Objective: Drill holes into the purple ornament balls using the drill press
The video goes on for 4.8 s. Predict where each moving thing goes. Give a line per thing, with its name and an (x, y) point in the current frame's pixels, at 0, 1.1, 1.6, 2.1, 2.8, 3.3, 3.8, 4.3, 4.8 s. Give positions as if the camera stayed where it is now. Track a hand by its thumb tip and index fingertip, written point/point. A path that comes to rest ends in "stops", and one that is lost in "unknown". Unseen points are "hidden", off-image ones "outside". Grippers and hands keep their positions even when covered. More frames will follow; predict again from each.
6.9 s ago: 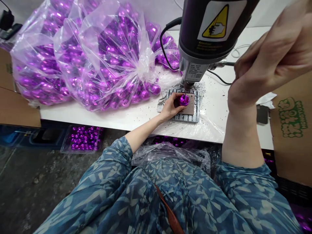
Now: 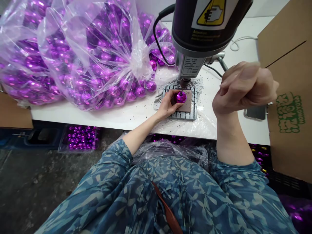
drill press feed lever: (223, 64) hidden hidden (233, 46) (233, 49) (233, 49) (233, 50) (227, 59) (222, 65)
purple ornament ball: (181, 97) (165, 141) hidden hidden hidden hidden hidden hidden hidden
purple ornament ball: (153, 65) (153, 65) (155, 61) (156, 57) (172, 92) (177, 92) (182, 97) stops
left hand: (184, 104)/(180, 92) (166, 147)/(168, 140) (161, 63)/(163, 65) (159, 57)/(157, 54) (172, 97)/(169, 85) (179, 96)/(174, 87) (183, 105)/(180, 92) stops

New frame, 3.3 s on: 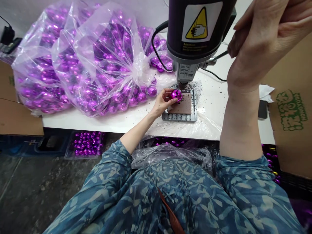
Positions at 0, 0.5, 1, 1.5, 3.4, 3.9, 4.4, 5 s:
drill press feed lever: (222, 55) (222, 56) (217, 64) (216, 69) hidden (221, 55) stops
purple ornament ball: (176, 96) (181, 100) (180, 100) (181, 99) hidden hidden hidden hidden
purple ornament ball: hidden hidden hidden hidden hidden (157, 72) (163, 91) (166, 94)
left hand: (178, 99)/(173, 91) (183, 107)/(179, 95) (184, 106)/(179, 95) (184, 105)/(180, 95) (155, 81)/(159, 80) (160, 76)/(161, 68) (160, 85)/(164, 88) (168, 91)/(167, 92)
right hand: outside/(232, 24) outside/(231, 29) (256, 30)/(222, 56) (231, 75)/(229, 89) unknown

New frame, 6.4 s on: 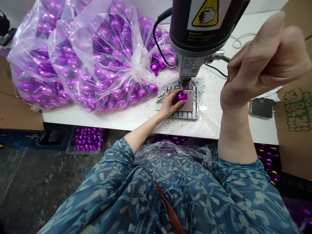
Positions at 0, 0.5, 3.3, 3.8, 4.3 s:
purple ornament ball: (155, 68) (155, 68) (174, 93) (182, 97) (182, 97)
left hand: (185, 101)/(183, 90) (184, 101)/(183, 91) (173, 93)/(171, 87) (184, 103)/(180, 92) (185, 102)/(182, 92)
right hand: (282, 16)/(247, 68) (242, 68)/(234, 87) unknown

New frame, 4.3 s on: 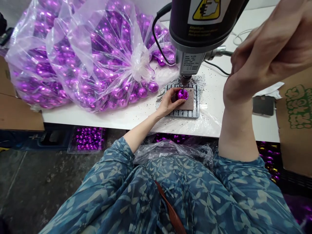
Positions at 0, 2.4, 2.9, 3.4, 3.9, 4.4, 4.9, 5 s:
drill press feed lever: (227, 53) hidden (235, 38) (235, 37) (232, 43) (232, 44) (232, 45) (230, 48)
purple ornament ball: hidden hidden hidden (161, 67) (169, 91) (179, 92) (183, 95) (183, 95)
left hand: (186, 100)/(182, 90) (165, 100)/(171, 101) unknown

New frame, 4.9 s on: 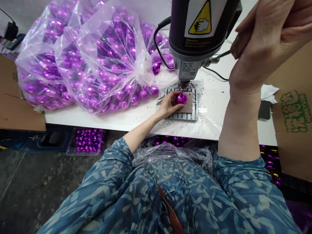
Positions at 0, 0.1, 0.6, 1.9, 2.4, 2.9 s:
drill press feed lever: (224, 55) (223, 57) (219, 66) hidden hidden (227, 48)
purple ornament ball: (182, 99) (182, 99) (182, 99) (168, 148) hidden hidden
left hand: (184, 105)/(182, 94) (185, 105)/(181, 94) (184, 105)/(181, 94) (169, 157)/(173, 149) (172, 113)/(167, 121) (166, 64)/(165, 59)
right hand: outside/(233, 28) outside/(231, 36) (235, 66)/(228, 79) unknown

